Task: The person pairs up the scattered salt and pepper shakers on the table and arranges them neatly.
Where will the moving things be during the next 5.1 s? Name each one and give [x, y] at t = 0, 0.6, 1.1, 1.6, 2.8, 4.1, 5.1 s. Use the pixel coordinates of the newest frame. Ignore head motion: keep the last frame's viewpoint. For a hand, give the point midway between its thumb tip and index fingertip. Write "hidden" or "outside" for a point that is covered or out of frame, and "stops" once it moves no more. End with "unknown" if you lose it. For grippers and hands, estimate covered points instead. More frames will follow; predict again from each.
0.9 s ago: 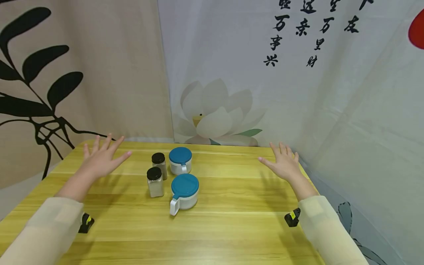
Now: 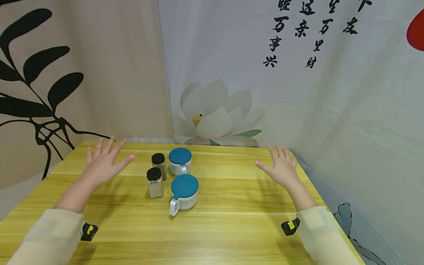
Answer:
left hand: [125, 147] [126, 148] [130, 150] [132, 152] [139, 157] [143, 165] unknown
right hand: [258, 153] [255, 155] [253, 157] [249, 159] [237, 164] [217, 169] [204, 174]

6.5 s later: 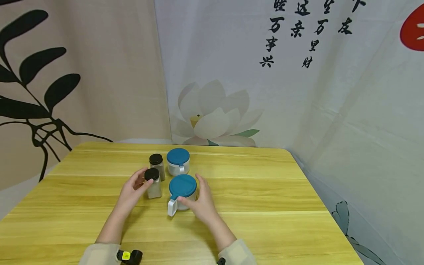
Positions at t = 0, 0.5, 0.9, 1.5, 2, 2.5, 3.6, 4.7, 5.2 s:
white seasoning pot with blue lid: [182, 192] [182, 192] [182, 192] [182, 192] [182, 192] [182, 192] [184, 192] [190, 190] [194, 189]
left hand: [146, 173] [148, 174] [149, 173] [151, 171] [152, 171] [152, 172] [152, 173] [156, 172] [160, 173]

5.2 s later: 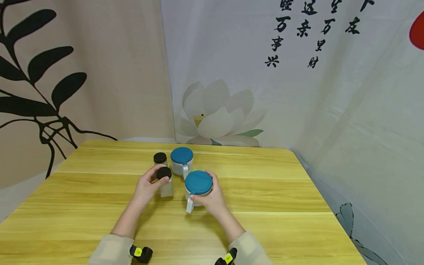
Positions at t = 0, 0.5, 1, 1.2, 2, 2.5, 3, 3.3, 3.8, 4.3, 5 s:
glass spice shaker with black cap: [166, 183] [171, 183] [175, 185] [177, 185] [185, 188] [191, 189] [198, 189] [203, 190] [210, 189] [215, 190] [223, 189]
white seasoning pot with blue lid: [198, 188] [204, 188] [209, 189] [212, 189] [221, 190] [225, 191] [233, 192] [238, 192] [244, 191] [249, 190] [257, 189]
left hand: [164, 171] [168, 173] [173, 174] [175, 174] [183, 177] [190, 179] [198, 179] [203, 178] [210, 178] [215, 177] [224, 177]
right hand: [195, 182] [200, 182] [205, 182] [208, 183] [217, 185] [222, 185] [230, 186] [235, 186] [241, 185] [247, 184] [254, 184]

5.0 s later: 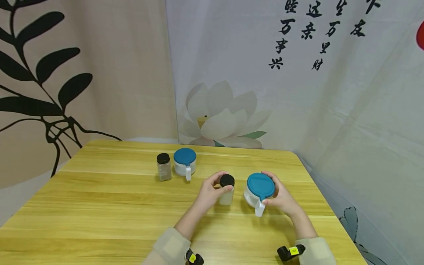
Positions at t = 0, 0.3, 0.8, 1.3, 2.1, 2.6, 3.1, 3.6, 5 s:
glass spice shaker with black cap: [226, 191] [230, 191] [234, 191] [239, 192] [244, 193] stops
white seasoning pot with blue lid: [260, 191] [262, 191] [266, 192] [268, 193] [270, 195] stops
left hand: [227, 179] [231, 180] [235, 180] [240, 181] [245, 183] [246, 184] stops
right hand: [257, 185] [260, 186] [263, 186] [265, 186] [268, 188] stops

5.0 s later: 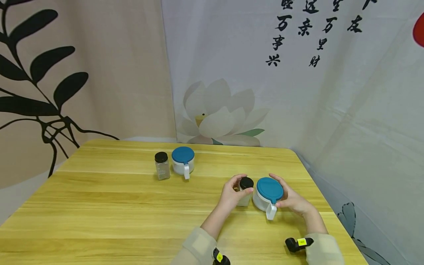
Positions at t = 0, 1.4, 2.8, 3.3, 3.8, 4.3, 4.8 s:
left hand: [246, 182] [242, 177] [234, 170] [228, 168] [220, 166] [211, 162] [204, 157]
right hand: [267, 187] [269, 178] [270, 168] [269, 167] [265, 167] [261, 164] [254, 163]

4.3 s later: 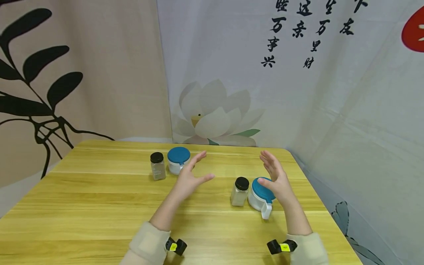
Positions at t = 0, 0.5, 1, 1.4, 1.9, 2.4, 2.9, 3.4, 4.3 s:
left hand: [207, 162] [199, 158] [191, 154] [184, 151] [176, 148] [167, 146] [161, 145] [154, 145] [149, 146]
right hand: [256, 164] [249, 163] [237, 162] [232, 160] [223, 159] [217, 159] [210, 158] [203, 160] [195, 160]

